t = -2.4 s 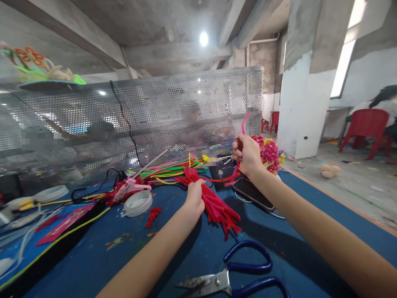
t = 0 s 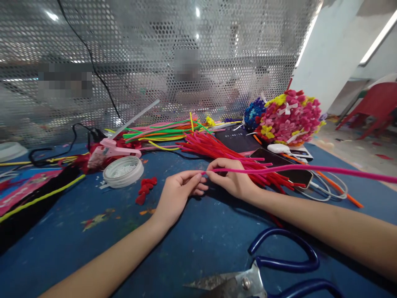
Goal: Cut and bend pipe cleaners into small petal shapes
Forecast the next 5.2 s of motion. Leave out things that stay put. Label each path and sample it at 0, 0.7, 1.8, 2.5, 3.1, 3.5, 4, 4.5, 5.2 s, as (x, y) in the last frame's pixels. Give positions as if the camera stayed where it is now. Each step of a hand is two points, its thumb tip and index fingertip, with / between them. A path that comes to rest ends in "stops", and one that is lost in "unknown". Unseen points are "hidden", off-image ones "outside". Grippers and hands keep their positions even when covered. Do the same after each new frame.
magenta pipe cleaner: (282, 168) (286, 164) (288, 163) (281, 180) (291, 175) (285, 181) (291, 178) (291, 173) (286, 192)

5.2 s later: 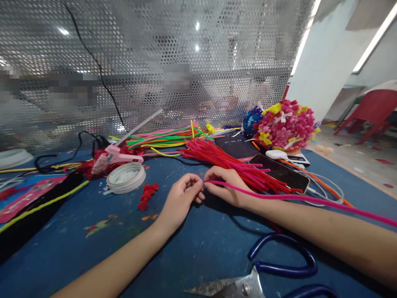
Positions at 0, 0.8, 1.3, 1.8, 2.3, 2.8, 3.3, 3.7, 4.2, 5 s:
magenta pipe cleaner: (282, 197) (284, 177) (282, 184) (234, 197) (213, 196) (212, 200) (229, 204) (308, 245) stops
yellow flowers with orange stems: (207, 130) (207, 130) (207, 130) (207, 130) (199, 131) (208, 130) (230, 100) (222, 99) (197, 123) (175, 176)
left hand: (206, 181)/(203, 185) (206, 181)/(209, 186) (206, 182)/(208, 187) (185, 177)/(182, 170) (189, 190)/(196, 185) (192, 193)/(199, 189) (192, 188)/(199, 189) (189, 181)/(181, 160) (185, 209)/(204, 193) (184, 215)/(192, 192)
right hand: (207, 186)/(205, 185) (207, 186)/(212, 185) (206, 186)/(208, 185) (213, 140)/(208, 137) (200, 138)/(201, 134) (210, 129)/(211, 125) (242, 91)/(242, 96) (235, 85)/(228, 95) (212, 121)/(187, 128) (174, 193)/(155, 186)

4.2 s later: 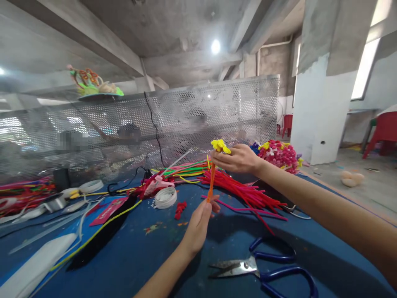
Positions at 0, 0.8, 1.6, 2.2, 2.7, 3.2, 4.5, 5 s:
yellow flowers with orange stems: (215, 161) (205, 186) (212, 239) (233, 236) (237, 238) (228, 220) (242, 195) (168, 179)
left hand: (210, 203)/(219, 199) (210, 208)/(213, 199) (207, 212)/(213, 208) (223, 233)/(231, 211) (232, 242)/(245, 233) (220, 219)/(224, 219) (229, 195)/(232, 186) (157, 199)/(157, 196)
right hand: (221, 160)/(210, 164) (206, 192)/(199, 189) (212, 209)/(203, 197) (215, 212)/(207, 211) (214, 210)/(207, 210) (215, 200)/(211, 199) (220, 195)/(218, 199) (215, 207)/(207, 202)

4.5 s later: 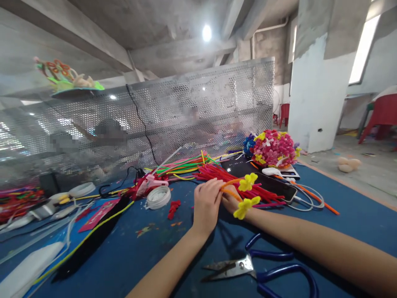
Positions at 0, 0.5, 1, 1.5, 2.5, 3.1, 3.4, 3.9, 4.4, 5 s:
magenta pipe cleaner: (257, 205) (257, 205) (257, 205) (257, 205) (249, 190) (244, 191) (243, 192) (242, 192) (253, 202) (253, 202)
yellow flowers with orange stems: (237, 191) (155, 180) (138, 222) (141, 214) stops
left hand: (222, 193)/(226, 183) (142, 203)/(144, 198) (127, 241)/(128, 238) (189, 214)/(192, 203) (208, 189)/(205, 189) (210, 190)/(208, 190) (210, 190)/(208, 190) (209, 191)/(209, 191) (221, 190)/(229, 180) (227, 186)/(233, 184)
right hand: (214, 193)/(212, 196) (208, 205)/(200, 200) (209, 207)/(205, 195) (211, 201)/(207, 194) (213, 187)/(211, 187) (245, 198)/(248, 178) (246, 198)/(243, 179) (246, 197)/(239, 182) (273, 181)/(268, 171) (281, 177)/(275, 173)

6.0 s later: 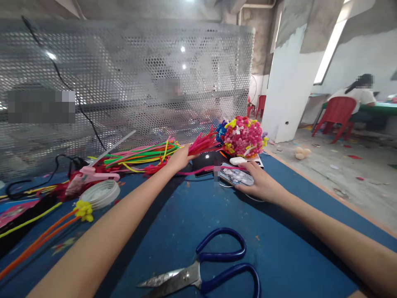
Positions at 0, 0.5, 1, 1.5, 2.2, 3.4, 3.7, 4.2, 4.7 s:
magenta pipe cleaner: (202, 171) (206, 188) (215, 193) (186, 207) (193, 205) (196, 163) (201, 166) (184, 170) (189, 172)
bundle of red pipe cleaners: (185, 155) (194, 163) (189, 166) stops
left hand: (198, 154)/(194, 148) (207, 162)/(211, 154) (219, 194)/(219, 194) (192, 208)/(194, 210) (193, 210)/(195, 211) (188, 210)/(188, 185) (187, 206)/(194, 196) (180, 196)/(188, 200) (182, 200)/(190, 205)
right hand: (237, 186)/(236, 165) (232, 195)/(228, 174) (246, 191)/(241, 182) (238, 189)/(231, 172) (243, 174)/(236, 172) (189, 175)/(190, 196) (189, 175)/(186, 192) (213, 194)/(218, 176) (212, 197)/(215, 176)

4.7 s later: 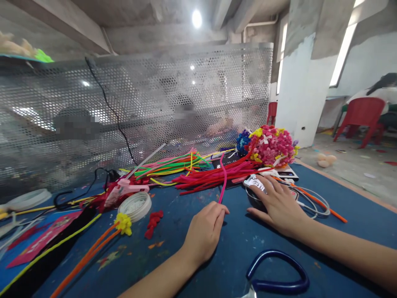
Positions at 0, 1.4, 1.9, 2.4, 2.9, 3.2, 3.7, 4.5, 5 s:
magenta pipe cleaner: (225, 182) (245, 179) (243, 181) (244, 180) (238, 185) (240, 184) (241, 186) (240, 185) (238, 184)
left hand: (223, 212)/(230, 217) (221, 205)/(227, 198) (211, 196)/(211, 201) (218, 203)/(223, 197) (222, 209)/(219, 206) (223, 208)/(223, 203) (219, 203)/(218, 208) (213, 197)/(213, 202) (215, 199)/(217, 200)
right hand: (249, 208)/(249, 186) (226, 198)/(228, 205) (222, 198)/(221, 199) (226, 196)/(226, 201) (224, 208)/(220, 210) (222, 205)/(221, 207) (220, 210)/(221, 210) (220, 213)/(220, 199) (223, 202)/(224, 198)

